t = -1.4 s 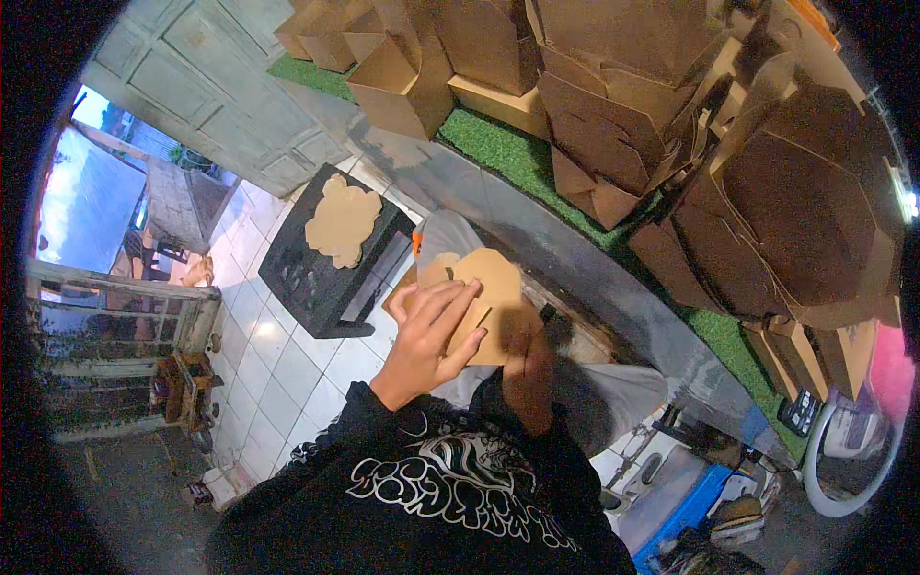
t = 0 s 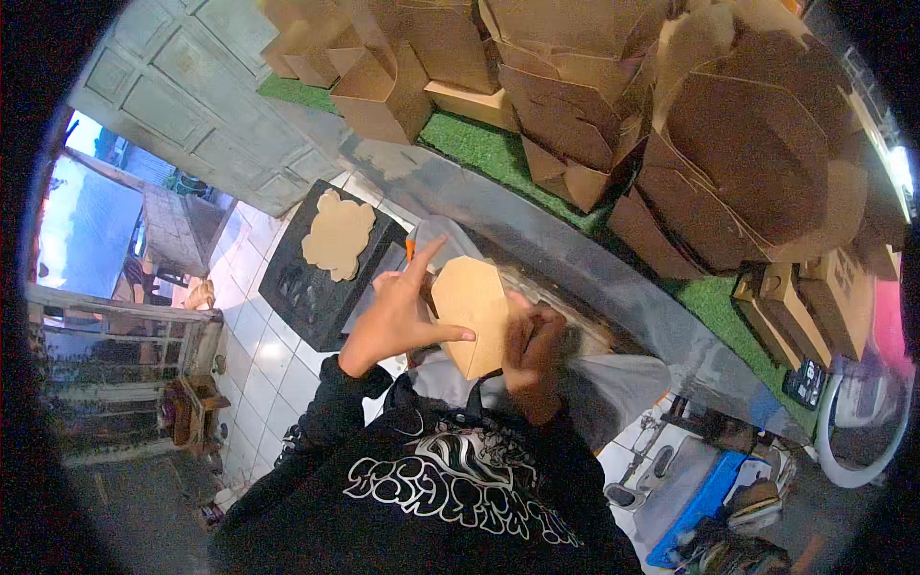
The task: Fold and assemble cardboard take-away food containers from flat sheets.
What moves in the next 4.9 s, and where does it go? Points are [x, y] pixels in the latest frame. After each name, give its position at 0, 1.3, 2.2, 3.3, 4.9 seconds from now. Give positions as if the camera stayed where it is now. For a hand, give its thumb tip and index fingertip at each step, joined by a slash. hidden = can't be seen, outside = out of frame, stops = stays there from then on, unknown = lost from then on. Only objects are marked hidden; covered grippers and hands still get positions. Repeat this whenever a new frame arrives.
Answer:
brown cardboard take-away box: [470, 313] [484, 336] [489, 315] [489, 309] hidden
left hand: [470, 338]/[443, 243] [480, 359]/[502, 246] [494, 337]/[501, 228] [447, 347]/[439, 256] [635, 353]/[667, 173]
right hand: [514, 322]/[516, 304] [524, 376]/[505, 350] [489, 382]/[515, 321] [533, 332]/[530, 302] unknown

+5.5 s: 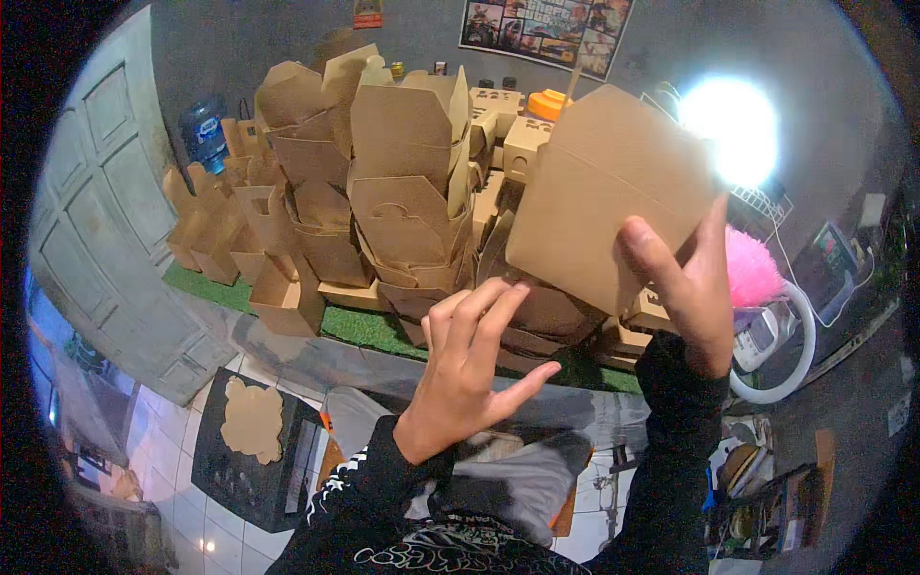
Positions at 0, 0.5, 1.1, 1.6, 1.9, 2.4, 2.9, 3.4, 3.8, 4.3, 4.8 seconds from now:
brown cardboard take-away box: [611, 198] [568, 217] [551, 239] [551, 252] stops
die-cut cardboard container sheet: [252, 420] [252, 420] [252, 420] [252, 420] [252, 420] [252, 420] [252, 420] [256, 420] [251, 416] [238, 413] [207, 406]
left hand: [544, 367]/[520, 288] [539, 352]/[524, 277] [526, 350]/[513, 285] [533, 363]/[500, 308] [460, 387]/[416, 348] [296, 441]/[272, 437] [294, 452]/[273, 449] [299, 442]/[281, 428] [281, 433]/[280, 430] [261, 421]/[258, 418] [211, 420]/[208, 424]
right hand: [630, 220]/[684, 148] [566, 276]/[634, 158] [550, 291]/[565, 215] [572, 328]/[638, 210] [591, 412]/[664, 338] [477, 440]/[474, 417] [516, 429]/[518, 406] [510, 445]/[512, 415] [499, 445]/[499, 420] [512, 462]/[506, 437] [489, 467]/[489, 450]

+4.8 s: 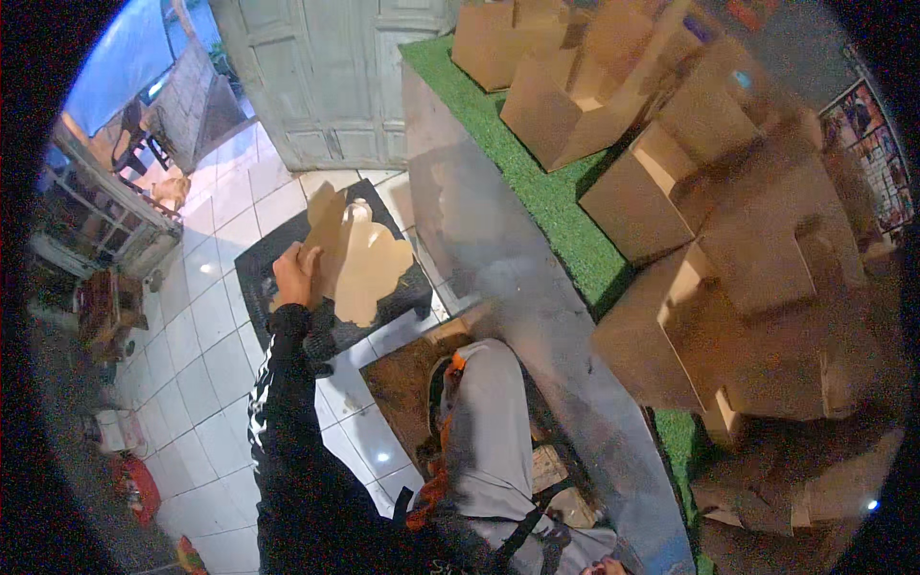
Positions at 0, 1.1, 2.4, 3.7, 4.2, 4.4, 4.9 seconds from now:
die-cut cardboard container sheet: [325, 237] outside outside outside outside outside outside
left hand: [315, 251]/[306, 251] [581, 574]/[585, 561] outside/[576, 564] [600, 567]/[607, 529] [590, 562]/[592, 541] [586, 570]/[590, 547] [595, 574]/[600, 551]
right hand: [589, 571]/[606, 561] [553, 573]/[619, 524] outside/[640, 574] outside outside/[598, 557] outside/[597, 558] outside

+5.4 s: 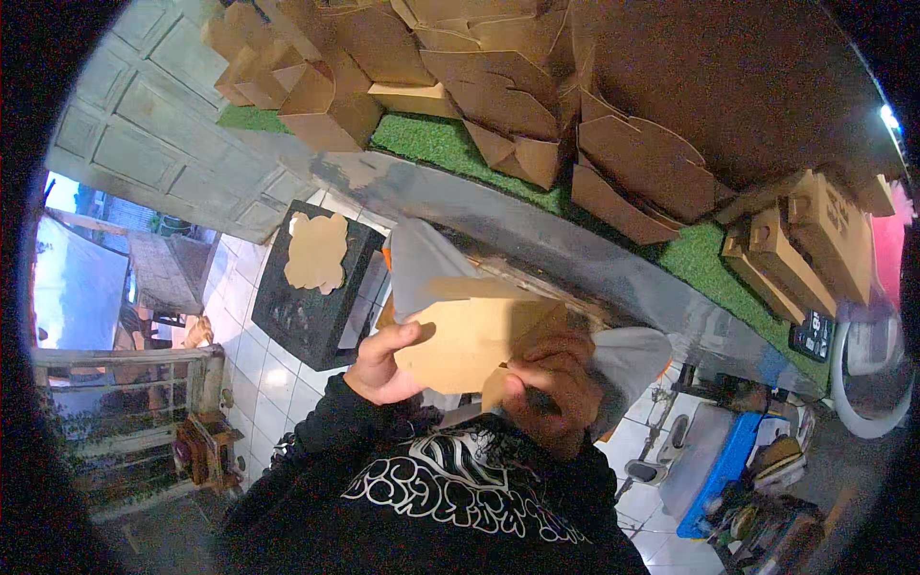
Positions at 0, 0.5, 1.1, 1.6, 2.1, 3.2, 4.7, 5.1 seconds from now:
die-cut cardboard container sheet: [474, 338] [486, 325] [483, 310] [477, 357] [479, 362] [442, 306] [446, 341] [450, 339]
left hand: [408, 342]/[464, 304] [456, 335]/[472, 293] [453, 343]/[468, 286] [456, 318]/[483, 312] [466, 332]/[486, 324] [422, 338]/[393, 278] [441, 354]/[429, 302] [444, 359]/[439, 332]
right hand: [498, 376]/[513, 371] [512, 370]/[525, 368] [521, 357]/[549, 332] [486, 425]/[509, 301] [486, 441]/[506, 302] [529, 301]/[482, 289] [475, 347]/[485, 324] [479, 349]/[490, 327]

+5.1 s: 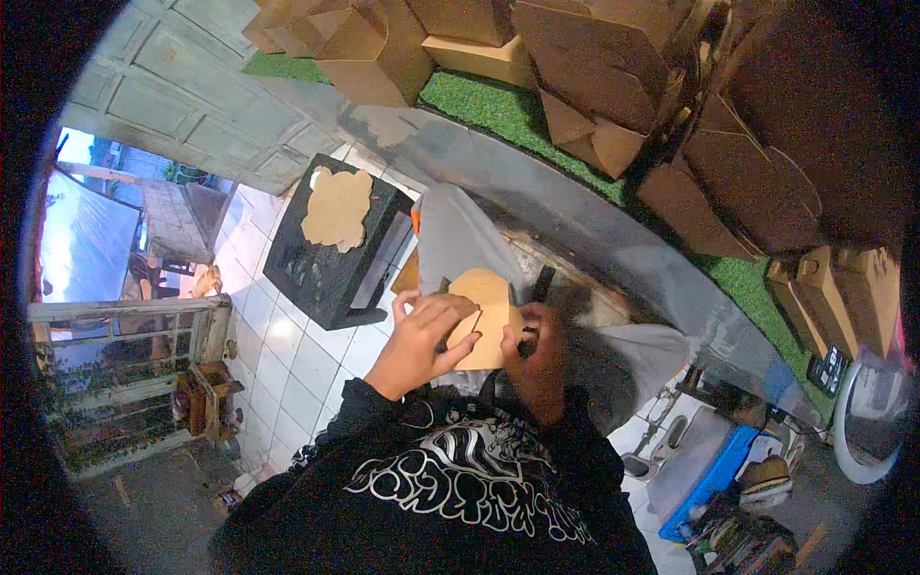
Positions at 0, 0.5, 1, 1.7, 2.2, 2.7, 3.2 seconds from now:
die-cut cardboard container sheet: [480, 319] [478, 323] [478, 325] [478, 321] [478, 306] [485, 294] [491, 290]
left hand: [473, 340]/[470, 311] [474, 351]/[478, 322] [474, 361]/[472, 331] [469, 357]/[472, 304] [457, 332]/[435, 268] [470, 336]/[450, 255] [477, 337]/[452, 247]
right hand: [508, 332]/[522, 310] [506, 336]/[523, 313] [509, 337]/[521, 316] [509, 330]/[516, 317] [524, 318]/[536, 303] [511, 339]/[509, 311] [514, 342]/[510, 317]

